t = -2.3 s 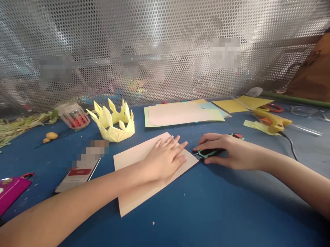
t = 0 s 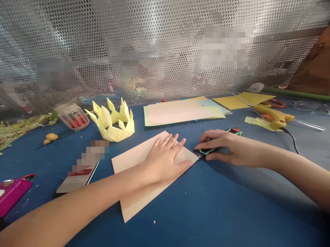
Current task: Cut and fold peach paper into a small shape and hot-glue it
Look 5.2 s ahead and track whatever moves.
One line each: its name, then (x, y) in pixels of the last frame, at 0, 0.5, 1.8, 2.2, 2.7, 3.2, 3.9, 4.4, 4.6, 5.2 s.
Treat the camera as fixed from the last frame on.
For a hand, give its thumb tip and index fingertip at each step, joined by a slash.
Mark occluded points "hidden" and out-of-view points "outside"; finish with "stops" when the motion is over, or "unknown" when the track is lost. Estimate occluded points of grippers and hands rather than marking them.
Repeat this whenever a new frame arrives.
peach paper sheet: (148, 170) hidden (150, 170) (149, 170) (149, 170) (149, 170) (149, 170) (160, 191) stops

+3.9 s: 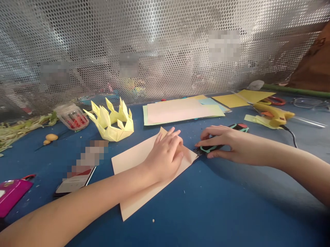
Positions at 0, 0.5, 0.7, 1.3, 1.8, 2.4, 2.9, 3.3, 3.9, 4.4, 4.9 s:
peach paper sheet: (148, 169) (159, 189) (158, 190) (159, 190) (157, 184) (158, 186) (158, 187) hidden hidden hidden hidden
black and teal utility knife: (217, 143) (215, 144) (213, 145) (210, 141) (208, 139) (208, 140) (209, 143) stops
left hand: (180, 151)/(183, 148) (178, 145)/(184, 147) (176, 145)/(181, 148) (204, 175)/(189, 147) (200, 165)/(189, 144) (197, 163)/(190, 143) (194, 162)/(194, 147) unknown
right hand: (206, 154)/(196, 150) (204, 156)/(193, 152) (204, 159)/(191, 153) (203, 154)/(190, 151) (201, 152)/(188, 148) (202, 145)/(194, 138) (200, 141)/(209, 145) (202, 138)/(211, 145) (203, 138)/(211, 145) (201, 144)/(207, 142) (202, 140)/(211, 144)

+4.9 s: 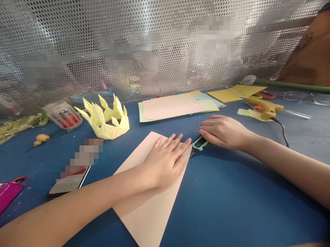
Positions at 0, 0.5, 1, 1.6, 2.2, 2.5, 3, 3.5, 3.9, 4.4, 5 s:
peach paper sheet: hidden (154, 182) (154, 182) (154, 182) (154, 182) (154, 182) (154, 182) (153, 182) (152, 181) (157, 176) (157, 176)
black and teal utility knife: (205, 138) (205, 138) (205, 139) (205, 140) (203, 143) (201, 146) (200, 147) (200, 147) (200, 144) (201, 143) (199, 146)
right hand: (197, 134)/(206, 138) (199, 131)/(209, 138) (199, 132)/(210, 140) (195, 140)/(202, 138) (197, 135)/(208, 144) (195, 138)/(205, 146) (195, 140)/(202, 148) (195, 139)/(203, 147) (195, 136)/(204, 145) (195, 136)/(204, 144) (193, 138)/(202, 146)

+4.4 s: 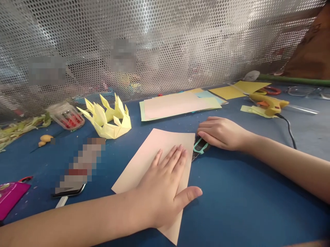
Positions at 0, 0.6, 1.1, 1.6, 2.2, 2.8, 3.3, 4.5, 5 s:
black and teal utility knife: (204, 141) (202, 144) (203, 145) (201, 148) (200, 152) (198, 148) (198, 150) (198, 156) (197, 160)
left hand: (201, 186)/(186, 153) (186, 179)/(187, 154) stops
right hand: (197, 134)/(206, 142) (195, 136)/(205, 144) (196, 136)/(206, 144) (194, 140)/(205, 148) (194, 143)/(204, 151) (192, 139)/(202, 148) (192, 141)/(202, 149) (190, 147)/(202, 154) (189, 151)/(200, 158)

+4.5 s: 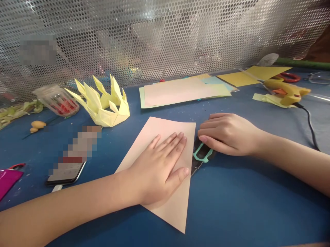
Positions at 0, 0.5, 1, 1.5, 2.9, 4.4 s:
black and teal utility knife: (206, 148) (205, 152) (206, 150) (205, 146) (207, 152) (209, 160)
right hand: (198, 137)/(210, 145) (197, 142)/(208, 149) (198, 140)/(207, 146) (197, 137)/(205, 143) (198, 142)/(207, 148) (199, 148)/(210, 155)

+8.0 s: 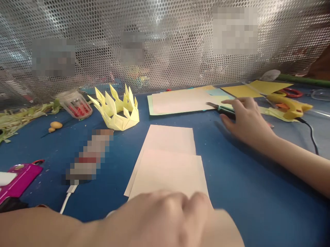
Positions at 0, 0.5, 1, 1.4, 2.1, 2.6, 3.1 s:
peach paper sheet: (173, 196) (158, 192) (151, 167) (168, 157) (179, 139) stops
left hand: (176, 228)/(198, 206) (152, 215)/(175, 203) (156, 143)/(158, 132) (167, 144)/(172, 140) (173, 167)/(175, 143) (165, 150)/(172, 136) (172, 155)/(171, 136)
right hand: (221, 115)/(221, 103) (211, 139)/(202, 135) (190, 124)/(198, 111) (176, 159)/(169, 128) (168, 163)/(169, 138) (168, 156)/(166, 142) (167, 158)/(168, 139)

